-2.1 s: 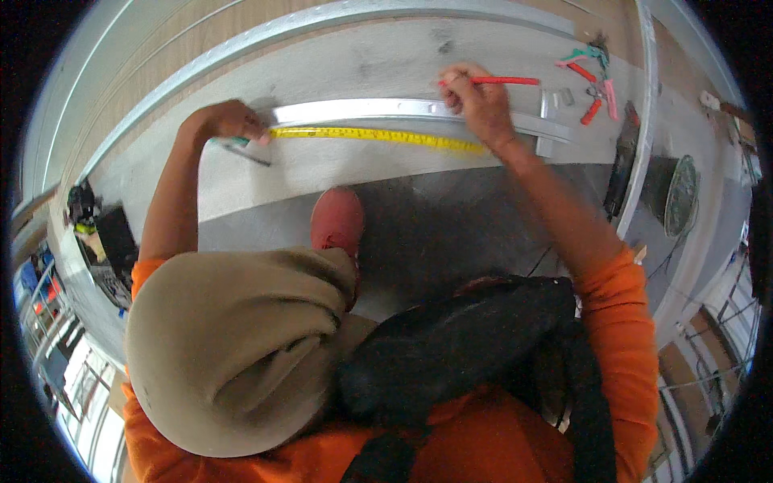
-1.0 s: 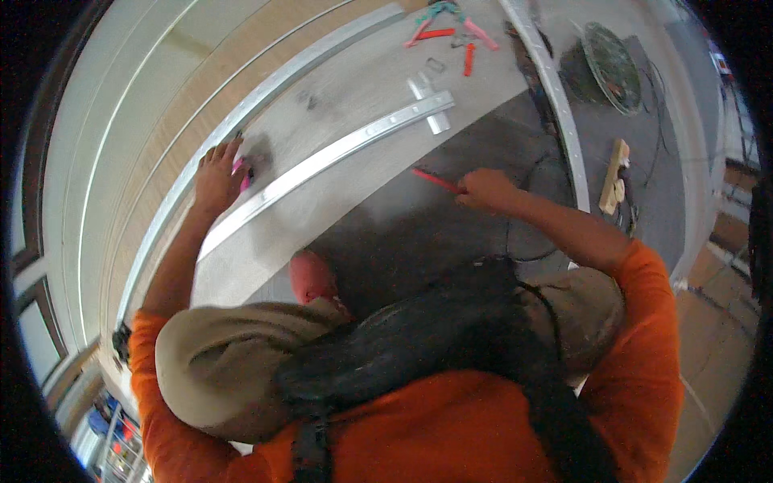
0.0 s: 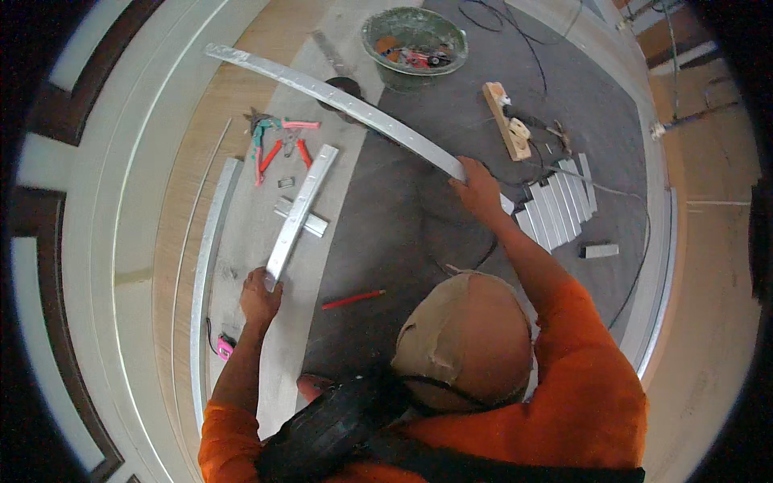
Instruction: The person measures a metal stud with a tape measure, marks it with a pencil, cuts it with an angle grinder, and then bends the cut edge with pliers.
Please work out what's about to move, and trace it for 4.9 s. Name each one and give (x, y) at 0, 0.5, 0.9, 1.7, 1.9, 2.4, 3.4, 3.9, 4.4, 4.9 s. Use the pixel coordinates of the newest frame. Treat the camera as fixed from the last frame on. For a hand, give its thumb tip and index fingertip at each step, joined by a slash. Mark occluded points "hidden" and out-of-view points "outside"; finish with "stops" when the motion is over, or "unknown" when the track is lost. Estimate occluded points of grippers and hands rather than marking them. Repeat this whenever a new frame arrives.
shiny metal stud: (283, 248) (277, 256) (284, 258) (284, 258) (286, 233) (309, 224) (309, 224) (309, 224) hidden hidden
long gray metal stud: (368, 115) (307, 136) (272, 123) (231, 94) stops
corded angle grinder: (358, 109) (358, 109) (358, 109) (365, 118) (352, 115) (490, 146) (621, 290) (624, 283) (623, 289) (625, 274)
black-handled claw hammer: (540, 124) (540, 124) (540, 124) (540, 124) (540, 124) (540, 124) (544, 131) (414, 123) (431, 118) (431, 118)
left hand: (278, 287)/(264, 270) (281, 255)/(281, 249) (248, 250)/(245, 241) (230, 235)/(226, 221) (293, 229)/(295, 222) (497, 217)/(482, 199) (561, 146)/(549, 153) (401, 138)/(381, 137) (500, 148)/(510, 124) (502, 144)/(510, 123)
right hand: (451, 183)/(460, 158) (326, 193)/(332, 192) (273, 196)/(275, 195) (409, 145)/(418, 121) (361, 140)/(376, 114) (504, 155)/(472, 155) (614, 311)/(602, 297) (620, 302)/(608, 287) (624, 300)/(609, 287) (625, 277)/(609, 274)

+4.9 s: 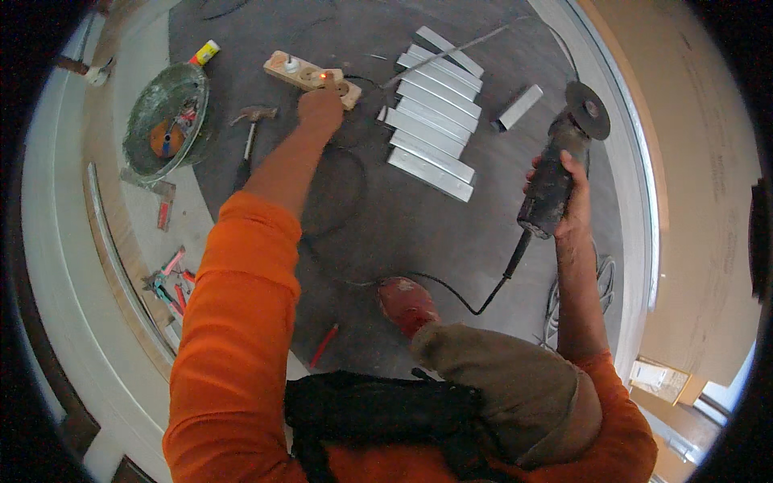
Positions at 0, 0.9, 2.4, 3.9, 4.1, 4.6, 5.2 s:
shiny metal stud: hidden (250, 410) (250, 393) (253, 396) (251, 397) (254, 390) (256, 392)
corded angle grinder: (559, 167) (247, 274) (249, 297) (233, 295) (230, 295) (242, 300) (238, 306)
left hand: (336, 102)/(328, 74) (288, 372)/(263, 373) (275, 352)/(262, 354) (275, 351)/(260, 353) (272, 355)/(260, 358) (275, 352)/(267, 355) (276, 351)/(269, 357)
right hand: (567, 153)/(545, 157) (272, 253)/(273, 218) (284, 274)/(264, 239) (267, 276)/(245, 239) (266, 272)/(244, 236) (281, 279)/(259, 240) (271, 281)/(247, 248)

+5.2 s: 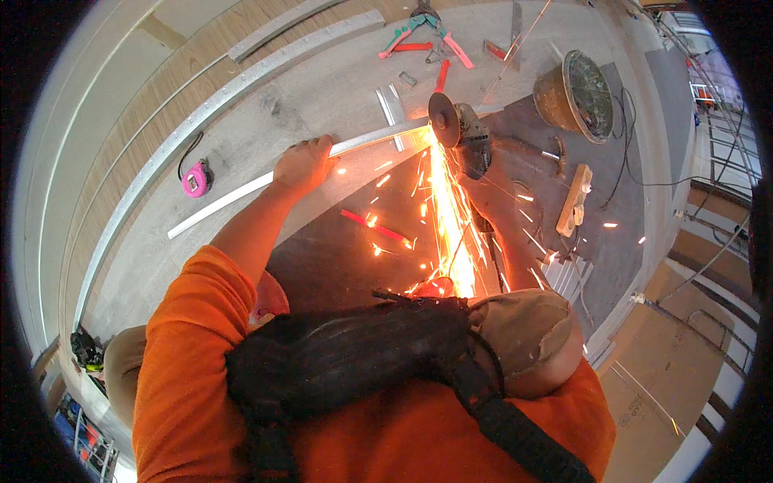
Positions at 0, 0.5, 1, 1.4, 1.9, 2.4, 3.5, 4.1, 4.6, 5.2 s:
corded angle grinder: (472, 151) (490, 150) (473, 155) (472, 150) (470, 146) (476, 143) (475, 150) (476, 147) (475, 153) (519, 162)
left hand: (334, 159)/(322, 149) (334, 159)/(326, 135) (335, 163)/(330, 138) (336, 162)/(329, 138) (337, 161)/(331, 138) (340, 159)/(335, 134) (333, 157)/(326, 140) (331, 156)/(324, 141) (330, 156)/(324, 140) (359, 166)/(354, 136)
right hand: (461, 175)/(487, 151) (473, 173)/(501, 153) (462, 178)/(489, 155) (461, 176)/(486, 152) (460, 167)/(488, 143) (464, 164)/(495, 140) (461, 174)/(487, 149) (463, 170)/(491, 138) (465, 178)/(488, 155) (502, 178)/(519, 167)

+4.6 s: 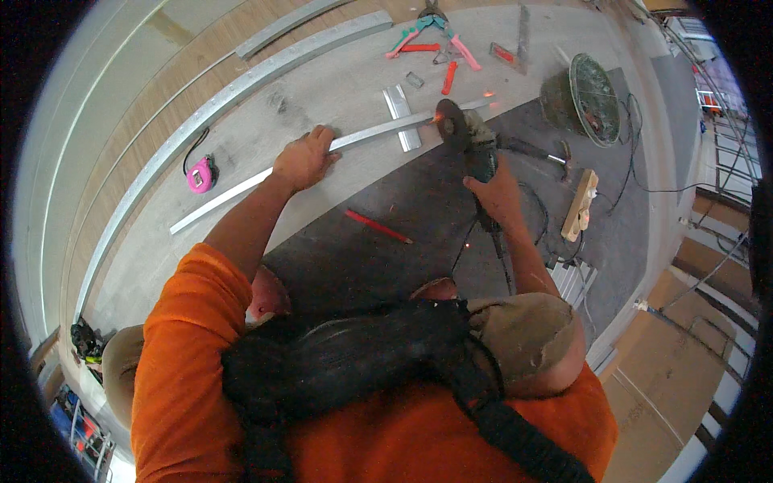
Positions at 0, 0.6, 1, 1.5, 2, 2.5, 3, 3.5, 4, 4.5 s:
shiny metal stud: (336, 144) (342, 158) (322, 133) (359, 134) stops
corded angle grinder: (479, 155) (524, 163) (519, 165) (487, 153) (475, 155) (474, 155) (471, 145) (473, 144) (463, 136) (482, 141)
left hand: (335, 156)/(328, 139) (363, 166)/(358, 135) (336, 142)/(332, 117) (380, 142)/(373, 119) (371, 143)/(364, 121) (375, 144)/(368, 120) (374, 143)/(368, 121) (380, 144)/(372, 120) (374, 145)/(366, 121) (372, 145)/(364, 127)
right hand: (469, 179)/(493, 156) (506, 179)/(524, 169) (500, 182)/(518, 171) (476, 178)/(495, 160) (465, 180)/(489, 156) (463, 183)/(488, 157) (464, 173)/(486, 151) (461, 169)/(490, 150) (452, 158)/(481, 139) (469, 168)/(497, 147)

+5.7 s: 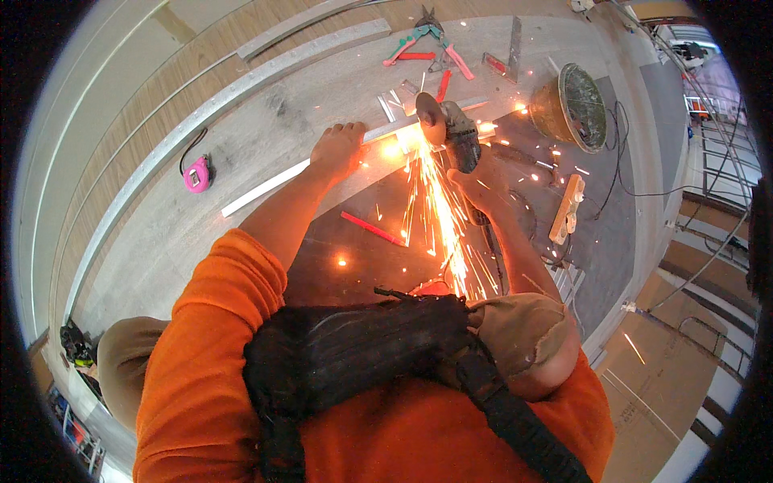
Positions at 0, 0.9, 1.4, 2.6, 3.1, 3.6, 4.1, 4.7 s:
shiny metal stud: (349, 142) (347, 143) (339, 144) (346, 146) (342, 142) (342, 142) (343, 141) (260, 147)
corded angle grinder: (461, 145) (465, 152) (454, 148) (461, 139) (463, 147) (460, 145) (461, 145) (499, 158)
left hand: (366, 148)/(358, 133) (367, 153)/(360, 130) (361, 152)/(355, 131) (367, 151)/(360, 130) (362, 146)/(356, 132) (362, 146)/(356, 132) (363, 146)/(357, 132) (308, 112)/(299, 92)
right hand: (452, 172)/(477, 147) (456, 178)/(481, 155) (445, 173)/(467, 147) (451, 163)/(475, 141) (453, 174)/(477, 153) (451, 172)/(474, 148) (455, 173)/(476, 147) (485, 171)/(500, 162)

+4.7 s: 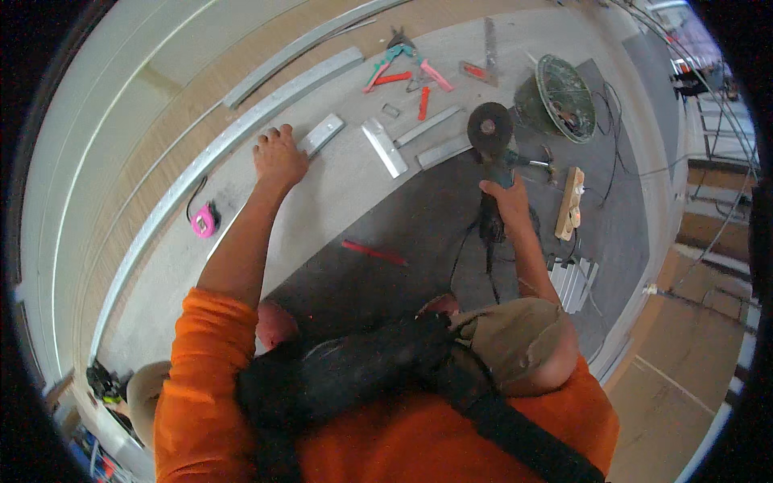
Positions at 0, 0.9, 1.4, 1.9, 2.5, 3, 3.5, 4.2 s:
shiny metal stud: (266, 185) (293, 215) stops
corded angle grinder: (495, 167) (507, 215) (499, 225) (488, 212) (445, 198) (426, 204) (425, 196) (421, 194)
short metal stud piece: (428, 124) (346, 142) (386, 150) (293, 144) (324, 167) (324, 166) (329, 164) (331, 165)
left hand: (305, 148)/(294, 129) (360, 132)/(357, 135) (392, 121)/(384, 152) (288, 131)/(279, 151) (310, 138)/(298, 174) (311, 140)/(309, 152) (317, 137)/(313, 154) (317, 136)/(316, 148)
right hand: (483, 183)/(498, 170) (493, 235)/(521, 222) (488, 247)/(498, 230) (477, 234)/(488, 212) (443, 229)/(462, 193) (424, 234)/(438, 196) (425, 228)/(439, 187) (423, 228)/(433, 192)

